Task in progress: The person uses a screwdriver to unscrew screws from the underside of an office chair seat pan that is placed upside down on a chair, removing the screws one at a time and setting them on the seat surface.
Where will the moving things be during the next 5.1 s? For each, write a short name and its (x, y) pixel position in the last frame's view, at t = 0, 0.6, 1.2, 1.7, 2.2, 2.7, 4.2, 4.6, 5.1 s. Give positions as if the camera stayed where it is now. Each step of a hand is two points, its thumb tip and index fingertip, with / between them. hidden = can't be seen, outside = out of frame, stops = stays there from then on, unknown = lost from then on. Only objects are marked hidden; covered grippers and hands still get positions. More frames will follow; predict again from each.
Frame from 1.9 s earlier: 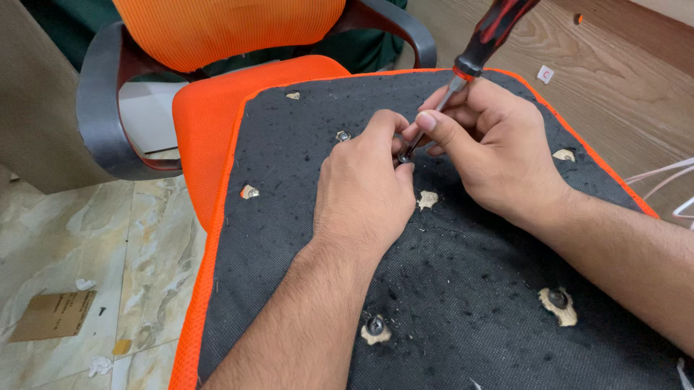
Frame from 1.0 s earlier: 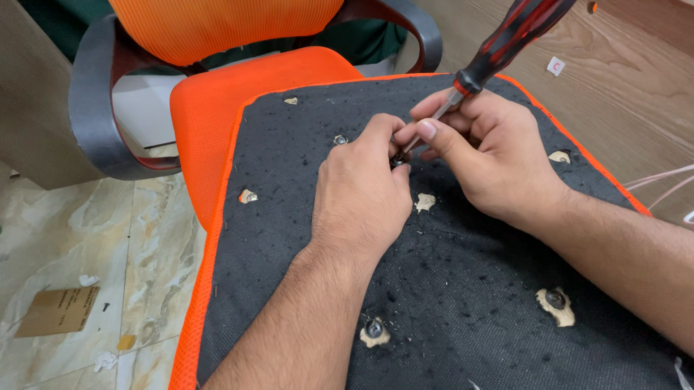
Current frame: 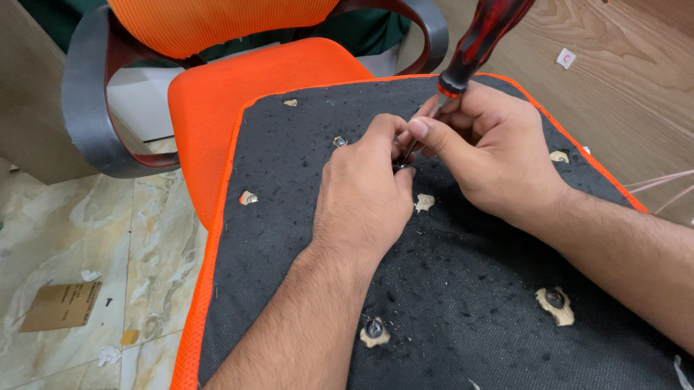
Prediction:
red and black screwdriver: (455, 78) (458, 71) (458, 83) (457, 85) (456, 85) (450, 76) (453, 79) (462, 72) (416, 66)
left hand: (411, 171)/(404, 140) (413, 175)/(404, 134) (413, 172)/(405, 134) (412, 169)/(405, 135) (413, 172)/(404, 141) (413, 173)/(405, 135) (408, 167)/(400, 136) (398, 166)/(394, 135) (403, 168)/(394, 137)
right hand: (423, 124)/(420, 121) (423, 121)/(419, 118) (423, 129)/(416, 121) (421, 128)/(413, 123) (420, 129)/(416, 123) (418, 125)/(413, 114) (417, 131)/(404, 125) (420, 123)/(413, 116) (418, 119)/(411, 118)

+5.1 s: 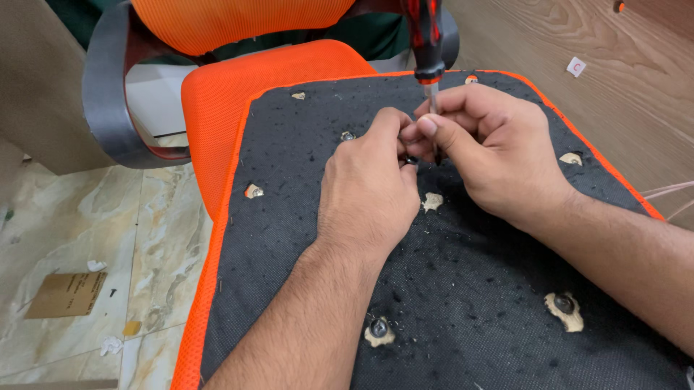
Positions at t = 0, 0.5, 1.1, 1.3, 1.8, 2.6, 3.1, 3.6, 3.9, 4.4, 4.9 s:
red and black screwdriver: (428, 65) (462, 75) (449, 69) (460, 77) (461, 80) (442, 60) (445, 62) (452, 62) (449, 59) (452, 63) (454, 64)
left hand: (413, 168)/(405, 137) (410, 168)/(402, 136) (408, 174)/(401, 136) (407, 169)/(403, 139) (407, 170)/(401, 135) (408, 171)/(399, 140) (405, 172)/(397, 138) (405, 169)/(401, 139) (404, 170)/(400, 136) stops
right hand: (429, 119)/(422, 117) (428, 122)/(433, 105) (421, 126)/(429, 102) (423, 121)/(433, 92) (417, 124)/(429, 107) (416, 117)/(409, 108) (417, 112)/(414, 113) (416, 115)/(410, 108) (419, 110)/(414, 111) (419, 116)/(416, 115) (421, 118)/(415, 110)

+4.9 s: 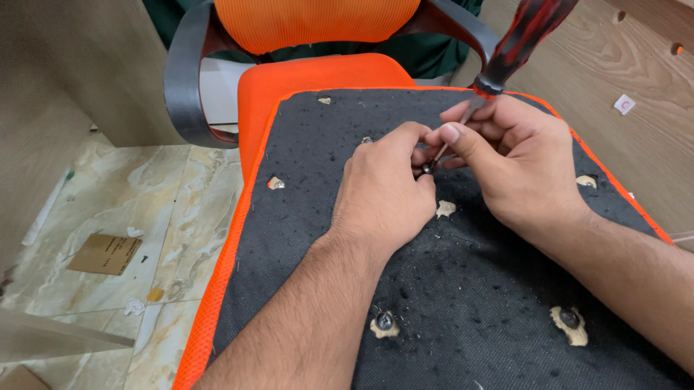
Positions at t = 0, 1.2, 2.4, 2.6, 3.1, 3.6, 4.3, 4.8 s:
red and black screwdriver: (491, 79) (481, 82) (482, 82) (476, 73) (492, 74) (517, 78) (471, 89) (500, 89)
small dark screw: (427, 169) (423, 167) (416, 161) (421, 164) (422, 158) (413, 152) hidden hidden
left hand: (425, 178)/(428, 142) (419, 174)/(425, 145) (419, 166)/(422, 137) (417, 167)/(420, 124) (421, 165)/(421, 129) (414, 158)/(415, 127) (423, 171)/(404, 156) (430, 157)/(417, 159)
right hand: (452, 128)/(447, 120) (442, 124)/(440, 120) (441, 127)/(436, 118) (439, 125)/(440, 120) (447, 115)/(445, 119) (463, 108)/(454, 99) (436, 130)/(426, 130) (483, 100)/(488, 62)

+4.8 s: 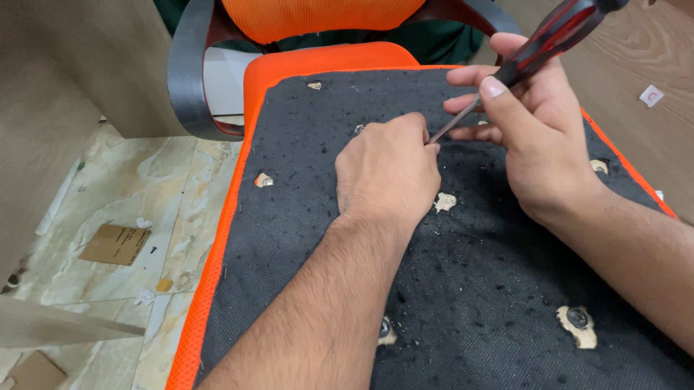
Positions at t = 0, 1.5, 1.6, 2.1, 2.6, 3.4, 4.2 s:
red and black screwdriver: (510, 74) (531, 67) (536, 68) (504, 87) (487, 88) (471, 80) (466, 82)
left hand: (433, 148)/(420, 150) (414, 154)/(412, 145) (395, 153)/(394, 141) (422, 188)/(426, 185) (472, 173)/(450, 176) (466, 162)/(455, 169) (462, 162)/(445, 176)
right hand: (491, 85)/(498, 44) (510, 70)/(506, 75) (513, 70)/(514, 69) (487, 99)/(478, 98) (466, 103)/(470, 96) (454, 88)/(447, 103) (473, 88)/(441, 98)

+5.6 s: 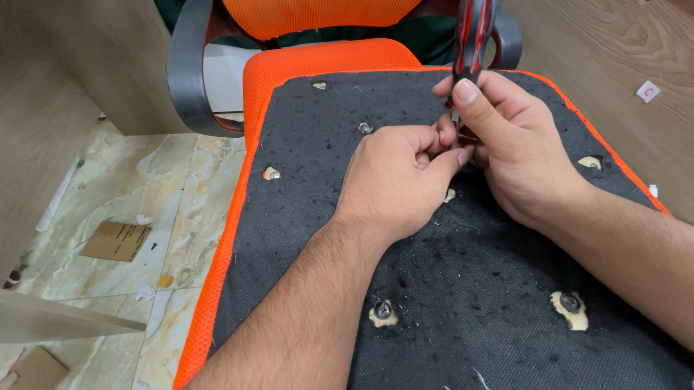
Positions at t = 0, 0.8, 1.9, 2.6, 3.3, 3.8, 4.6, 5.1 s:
red and black screwdriver: (464, 80) (465, 79) (469, 80) (465, 81) (471, 79) (475, 80) (470, 80) (487, 81)
left hand: (465, 154)/(449, 172) (458, 156)/(448, 168) (464, 160)/(450, 168) (460, 157)/(452, 169) (462, 161)/(451, 175) (459, 163)/(451, 172) (461, 164)/(445, 176) (456, 167)/(453, 175)
right hand: (465, 88)/(442, 96) (469, 86)/(451, 91) (475, 82)/(459, 97) (477, 87)/(452, 96) (464, 91)/(457, 96) (461, 92)/(458, 100) (458, 92)/(454, 89) (475, 95)/(454, 93)

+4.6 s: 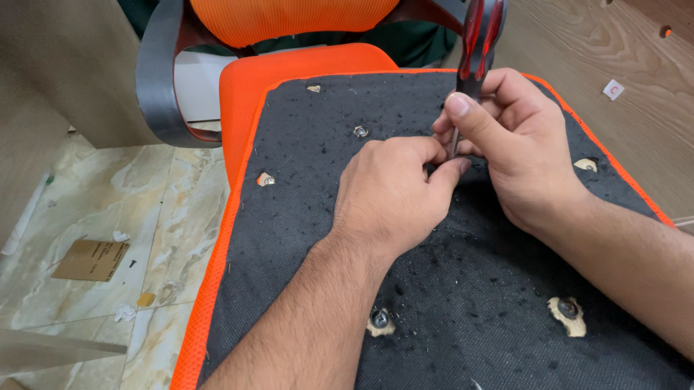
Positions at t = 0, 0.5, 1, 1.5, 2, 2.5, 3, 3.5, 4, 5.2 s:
red and black screwdriver: (468, 85) (485, 86) (482, 84) (465, 86) stops
left hand: (462, 167)/(446, 180) (457, 170)/(454, 178) (456, 180)/(448, 182) (454, 171)/(448, 180) (461, 173)/(450, 173) (455, 171)/(452, 172) (457, 174)/(441, 182) (451, 171)/(445, 180) (452, 168)/(444, 178) (453, 165)/(445, 173)
right hand: (457, 97)/(452, 93) (475, 99)/(452, 97) (476, 91)/(450, 100) (476, 101)/(448, 97) (456, 97)/(448, 100) (479, 101)/(455, 102) (456, 104)/(456, 96) (468, 96)/(446, 98) (456, 96)/(450, 94) (452, 99)/(454, 92)

